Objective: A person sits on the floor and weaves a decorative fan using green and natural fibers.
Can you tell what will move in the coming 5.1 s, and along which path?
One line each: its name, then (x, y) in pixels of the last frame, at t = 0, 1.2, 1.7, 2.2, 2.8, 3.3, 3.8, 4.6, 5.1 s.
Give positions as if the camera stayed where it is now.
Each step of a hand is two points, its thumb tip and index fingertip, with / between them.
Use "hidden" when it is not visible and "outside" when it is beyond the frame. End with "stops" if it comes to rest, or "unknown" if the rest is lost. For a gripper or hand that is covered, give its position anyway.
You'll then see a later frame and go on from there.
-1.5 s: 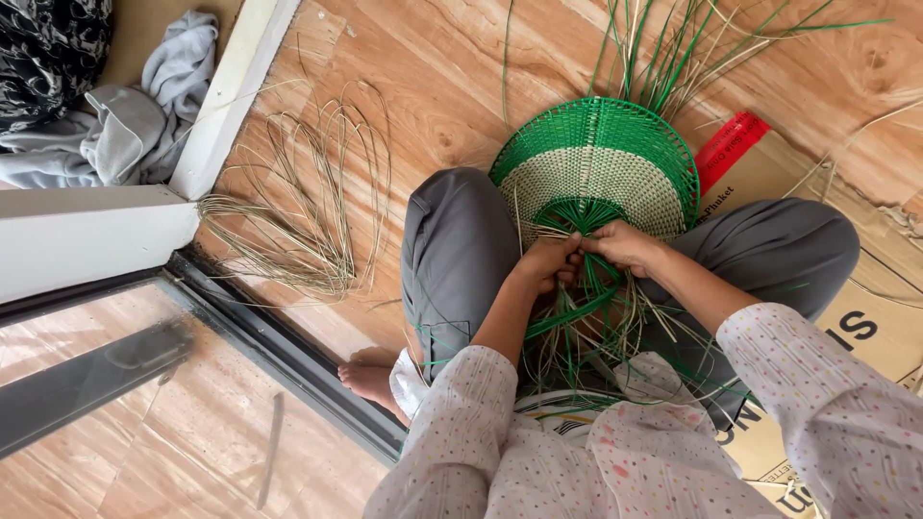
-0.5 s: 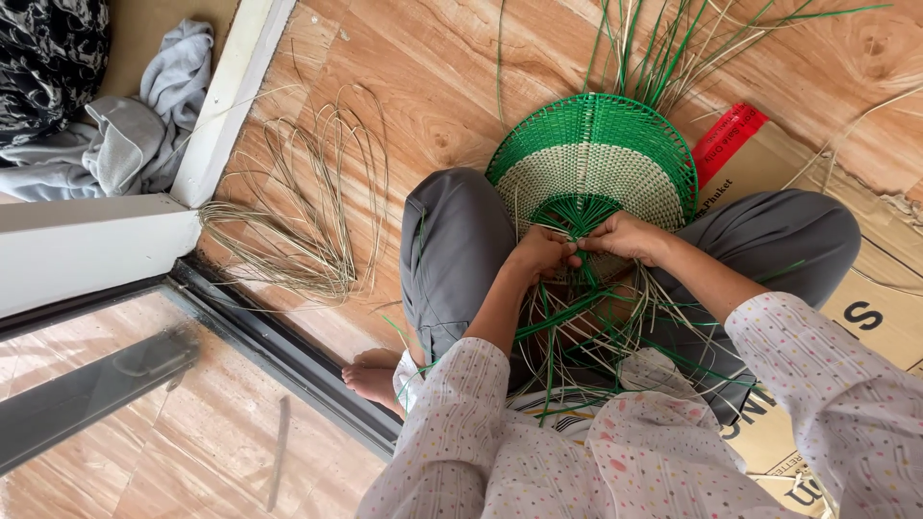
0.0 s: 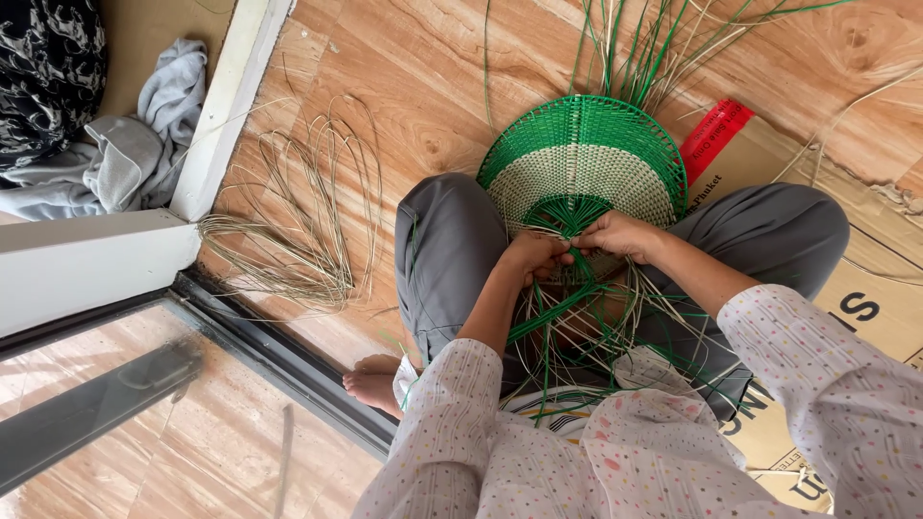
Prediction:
left hand: (569, 245)/(567, 248) (564, 250)/(562, 246) (567, 241)/(562, 241) (562, 247)/(566, 244) (564, 249)/(563, 243) (561, 244)/(564, 242) (568, 238)/(569, 244) (555, 239)/(562, 254) (541, 255)/(526, 269)
right hand: (570, 240)/(575, 249) (574, 243)/(577, 252) (573, 244)/(575, 259) (577, 244)/(581, 259) (577, 252)/(598, 251) (573, 242)/(572, 258) (566, 231)/(570, 250) (564, 235)/(568, 255) (565, 239)/(576, 242)

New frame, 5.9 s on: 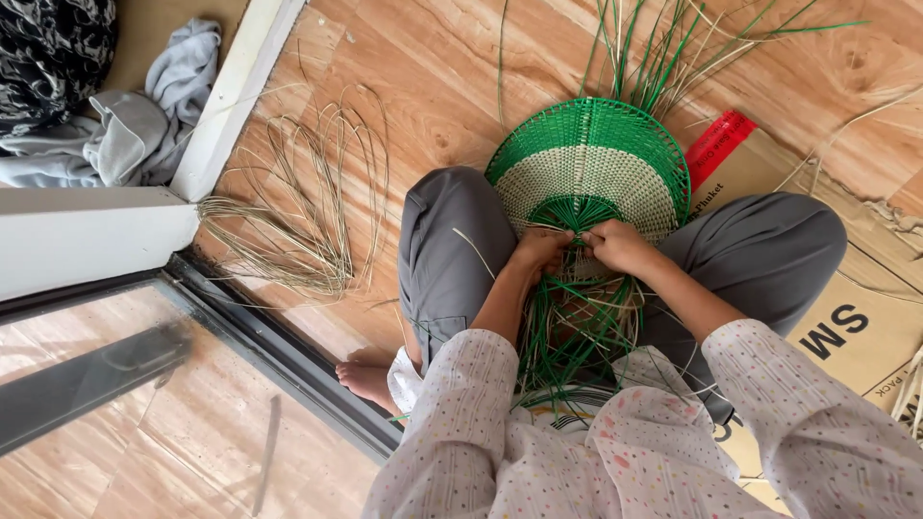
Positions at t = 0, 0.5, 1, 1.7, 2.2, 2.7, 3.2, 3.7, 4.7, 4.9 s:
right hand: (585, 236)/(585, 255) (589, 231)/(584, 228) (587, 246)/(591, 247) (577, 251)/(568, 253) (589, 235)/(591, 253) (641, 257)/(649, 284) (600, 223)/(604, 219) (586, 241)/(585, 247) (570, 239)/(576, 240) (570, 238)/(577, 240)

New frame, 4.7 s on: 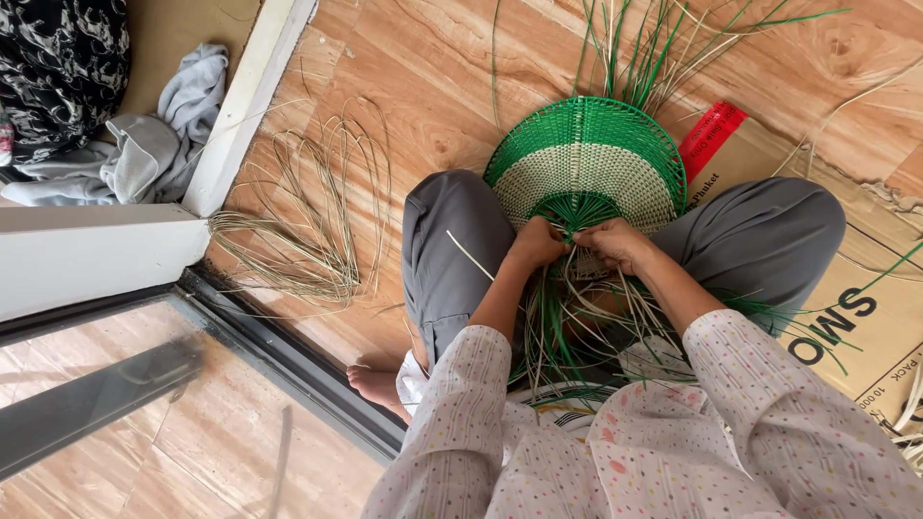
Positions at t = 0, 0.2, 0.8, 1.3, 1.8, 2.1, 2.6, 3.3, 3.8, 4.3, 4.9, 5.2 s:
left hand: (569, 245)/(561, 244) (566, 243)/(562, 243) (553, 236)/(549, 248) (624, 285)/(618, 290) (548, 212)/(538, 238) (577, 228)/(578, 248) (576, 245)/(572, 249) (567, 244)/(571, 255) (573, 247)/(572, 253) (567, 247)/(568, 251) (557, 247)/(558, 257) (554, 246)/(555, 260)
right hand: (572, 237)/(579, 240) (572, 237)/(580, 239) (574, 240)/(580, 245) (562, 236)/(578, 246) (566, 238)/(574, 250) (566, 237)/(573, 249) (581, 248)/(580, 246) (572, 249)/(576, 251) (575, 252)/(585, 260) (584, 248)/(588, 250) (570, 236)/(576, 246) (566, 239)/(572, 246)

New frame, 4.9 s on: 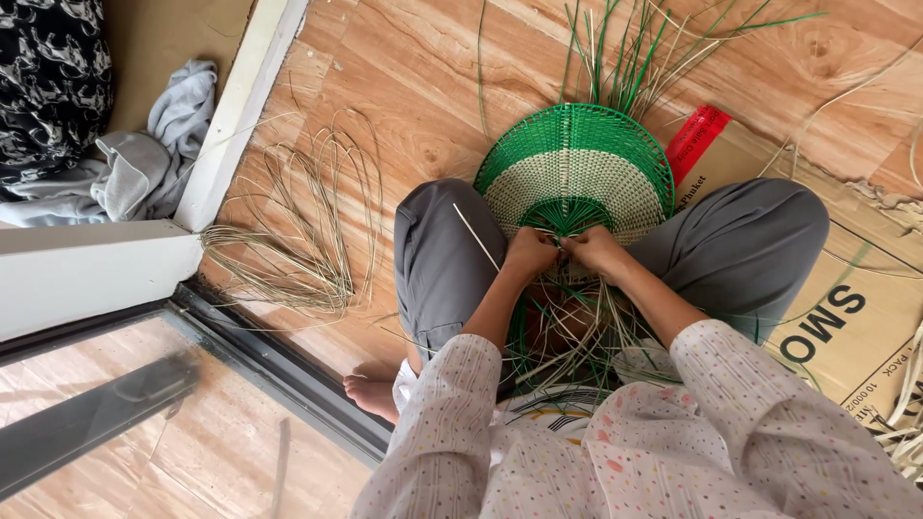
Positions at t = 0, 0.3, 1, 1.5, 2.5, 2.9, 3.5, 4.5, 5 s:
left hand: (549, 246)/(550, 256) (546, 245)/(547, 259) (558, 242)/(552, 249) (561, 241)/(557, 239) (561, 245)/(560, 241) (558, 243)/(562, 243) stops
right hand: (561, 235)/(568, 245) (557, 238)/(564, 245) (564, 247)/(557, 255) (578, 247)/(577, 247) (583, 245)/(576, 241) (573, 248)/(568, 235) (571, 253)/(574, 253) (588, 246)/(586, 266) (569, 226)/(583, 241)

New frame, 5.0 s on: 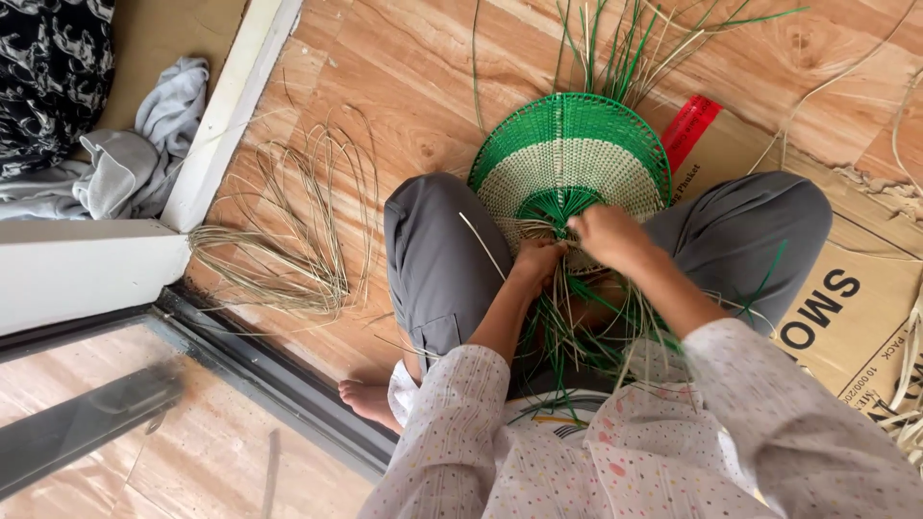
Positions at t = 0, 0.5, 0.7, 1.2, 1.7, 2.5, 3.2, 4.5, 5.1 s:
green and cream woven fan: (567, 182) (568, 183) (568, 183) (568, 182) (567, 180) (568, 180) (567, 181) (589, 189) (584, 151)
left hand: (565, 243)/(561, 247) (561, 244)/(564, 248) (562, 250)/(566, 252) (553, 242)/(555, 242) (553, 225)/(555, 243) (558, 240)/(553, 234) (574, 236)/(557, 248) (574, 232)/(584, 252) (559, 234)/(566, 249)
right hand: (573, 220)/(586, 235) (574, 229)/(577, 244) (557, 240)/(562, 241) (559, 236)/(563, 236) (560, 235)/(561, 234) (565, 237)/(562, 238) (570, 245)/(566, 249) (570, 236)/(576, 251) (570, 219)/(568, 212)

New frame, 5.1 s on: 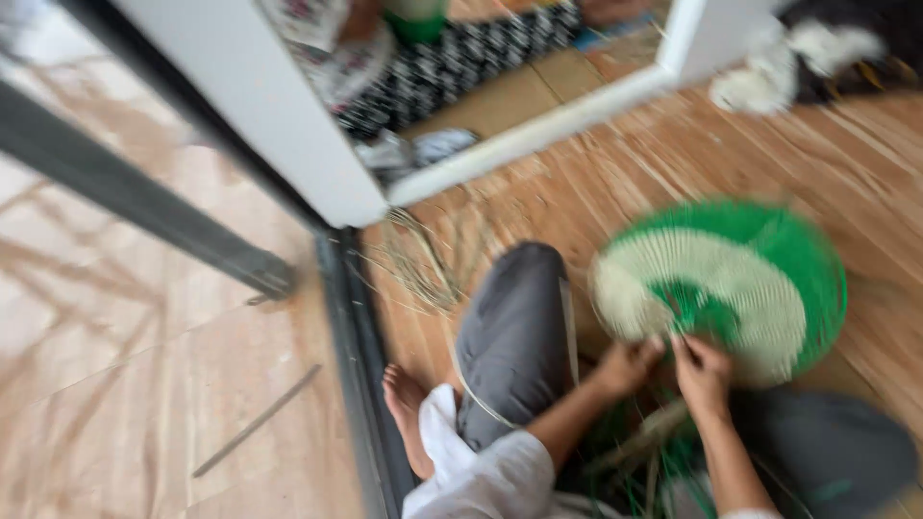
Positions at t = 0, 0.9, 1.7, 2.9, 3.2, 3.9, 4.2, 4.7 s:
green and cream woven fan: (714, 293) (793, 341) (784, 366) (776, 333) (795, 338) (780, 348) (776, 340) (765, 351)
left hand: (663, 342)/(659, 363) (610, 360)/(607, 350) (727, 393)/(716, 400) (722, 381)/(718, 380) (723, 383)/(722, 383) (663, 366)/(648, 379) (721, 373)/(713, 370) (703, 387)/(705, 400)
right hand: (676, 340)/(675, 337) (754, 403)/(742, 413) (727, 390)/(722, 382) (812, 374)/(806, 363) (763, 381)/(752, 377) (734, 384)/(732, 386) (729, 383)/(725, 386) (723, 392)/(716, 393)

